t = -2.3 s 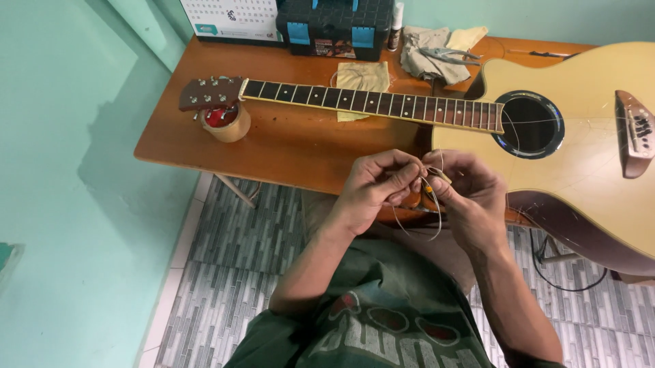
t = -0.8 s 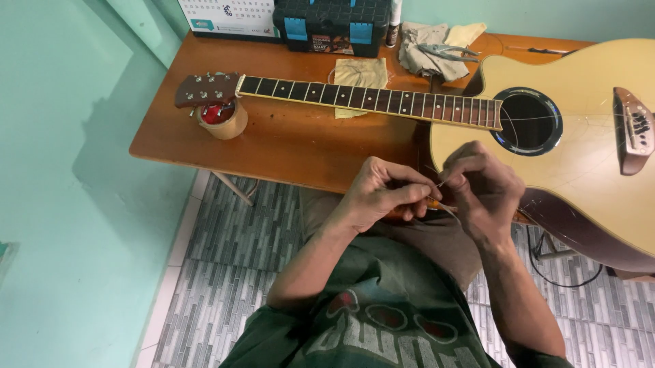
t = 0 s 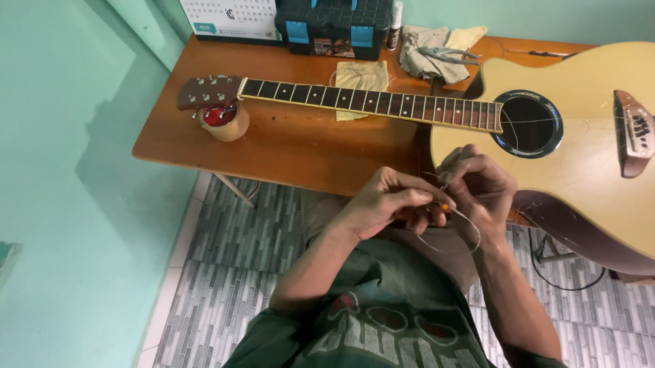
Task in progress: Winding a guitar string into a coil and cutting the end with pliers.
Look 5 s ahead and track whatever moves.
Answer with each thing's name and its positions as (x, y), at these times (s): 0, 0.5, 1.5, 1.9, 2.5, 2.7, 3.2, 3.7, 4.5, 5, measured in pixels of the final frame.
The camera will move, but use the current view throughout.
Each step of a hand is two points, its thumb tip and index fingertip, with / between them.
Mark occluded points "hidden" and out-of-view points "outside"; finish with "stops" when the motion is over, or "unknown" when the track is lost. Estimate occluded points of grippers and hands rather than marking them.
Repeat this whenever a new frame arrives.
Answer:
coiled guitar string: (448, 220) (429, 221) (436, 225) (441, 215) (434, 222) (433, 232) (437, 220) (424, 221) (433, 197) (434, 199)
left hand: (433, 197)/(450, 197) (428, 198)/(444, 196) (429, 191)/(446, 189) (430, 189)/(446, 188) (431, 193)/(439, 203) (429, 192)/(438, 205) (433, 199)/(442, 208) (434, 195)/(438, 207) (434, 187)/(436, 179) (435, 191)/(433, 186)
right hand: (444, 172)/(443, 182) (447, 176)/(443, 197) (437, 180)/(443, 179) (451, 170)/(456, 176) (438, 177)/(445, 182) (438, 178)/(440, 190) (440, 189)/(443, 193) (440, 179)/(440, 194) (439, 193)/(441, 183) (437, 188)/(444, 191)

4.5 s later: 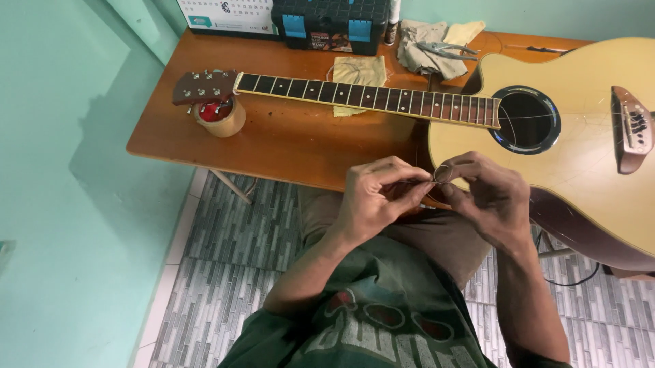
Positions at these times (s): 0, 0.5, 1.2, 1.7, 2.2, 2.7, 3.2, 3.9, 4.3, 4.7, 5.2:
coiled guitar string: (432, 194) (433, 196) (431, 202) (425, 212) (425, 206) (428, 204) (429, 205) (448, 217) (436, 214) (436, 212) (442, 215)
left hand: (432, 184)/(435, 176) (434, 188)/(431, 183) (428, 193)/(430, 188) (427, 197)/(431, 191) (428, 188)/(429, 182) (430, 189)/(433, 185) (429, 185)/(435, 176) (440, 203)/(442, 192) (432, 190)/(439, 195) (432, 187)/(434, 174) (438, 197)/(443, 187)
right hand: (437, 190)/(440, 179) (436, 184)/(443, 188) (435, 199)/(437, 189) (444, 197)/(444, 199) (464, 183)/(458, 170) (457, 187)/(466, 193) (455, 181)/(476, 186) (452, 181)/(472, 187) (446, 185)/(458, 189) (454, 190)/(446, 199) (449, 197)/(447, 194)

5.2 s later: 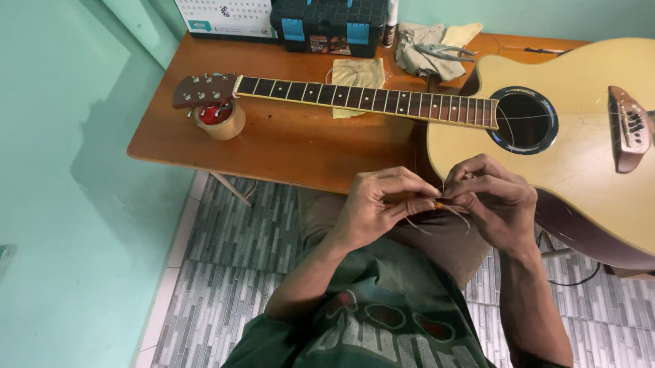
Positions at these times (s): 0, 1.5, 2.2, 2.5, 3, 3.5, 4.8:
coiled guitar string: (440, 216) (437, 212) (434, 216) (434, 216) (431, 206) (449, 224) (449, 231)
left hand: (436, 198)/(440, 188) (414, 199)/(428, 207) (417, 199)/(425, 215) (416, 196)/(427, 214) (407, 188)/(414, 207) (425, 200)/(432, 198) (433, 206)/(439, 202)
right hand: (447, 198)/(445, 195) (454, 209)/(443, 205) (442, 212)/(439, 204) (442, 207)/(438, 205) (452, 185)/(453, 186) (439, 195)/(435, 192) (441, 195)/(442, 197)

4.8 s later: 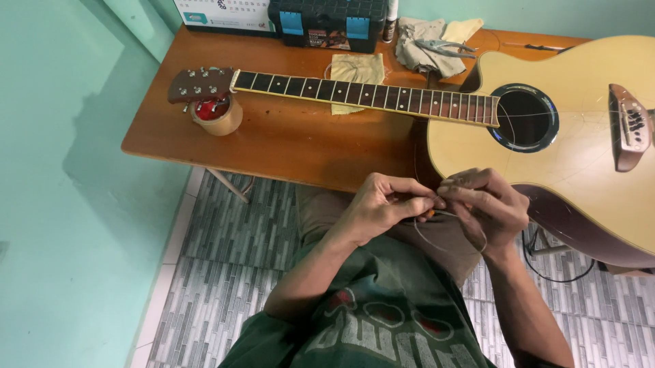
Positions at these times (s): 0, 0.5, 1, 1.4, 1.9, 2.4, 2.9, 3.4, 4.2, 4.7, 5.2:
coiled guitar string: (449, 229) (424, 230) (435, 228) (441, 238) (430, 222) (429, 234) (436, 235) (440, 232) (439, 228) (440, 229) (445, 225)
right hand: (442, 192)/(443, 195) (439, 202)/(437, 205) (438, 187)/(441, 185) (442, 188)/(439, 193) (453, 182)/(443, 195) (454, 183)/(445, 201) (450, 189)/(447, 203) (446, 188)/(444, 206) (452, 186)/(445, 200) (452, 187)/(441, 198) (452, 179)/(451, 183)

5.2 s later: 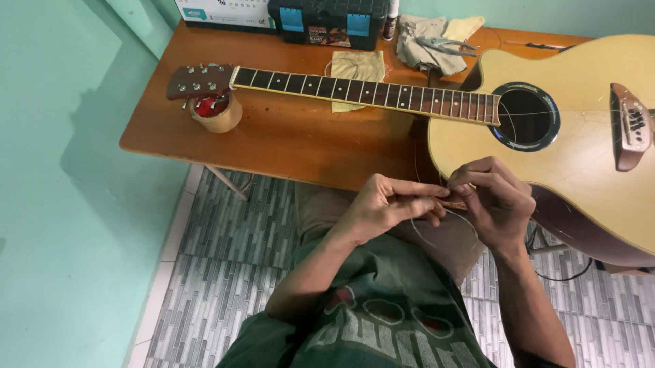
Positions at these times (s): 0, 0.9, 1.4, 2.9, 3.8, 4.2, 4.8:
coiled guitar string: (445, 225) (438, 231) (435, 244) (444, 237) (444, 236) (431, 242) (433, 239)
left hand: (434, 207)/(443, 192) (438, 213)/(452, 204) (435, 203)/(446, 205) (430, 208)/(443, 205) (429, 205)/(442, 203) (428, 207)/(440, 203) (432, 210)/(442, 209)
right hand: (452, 179)/(452, 182) (455, 201)/(463, 192) (458, 193)/(455, 201) (441, 197)/(452, 193) (439, 203)/(446, 203) (440, 202)/(440, 209) (439, 200)/(447, 196)

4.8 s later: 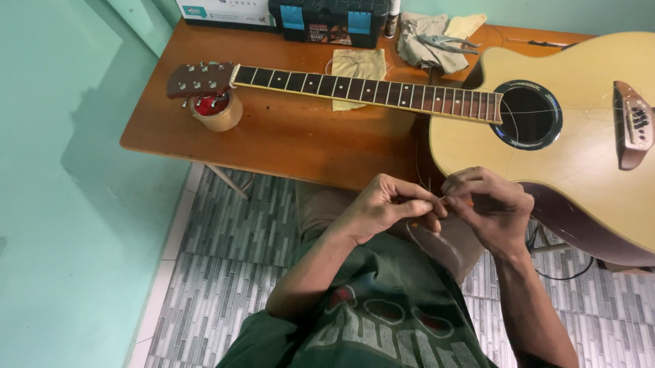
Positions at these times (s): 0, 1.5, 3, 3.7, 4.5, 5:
coiled guitar string: (434, 237) (415, 225) (413, 242) (426, 228) stops
right hand: (440, 198)/(449, 194) (436, 195)/(436, 199) (433, 197)/(439, 204) (438, 196)/(437, 205) (438, 192)/(443, 197) (444, 195)/(442, 200)

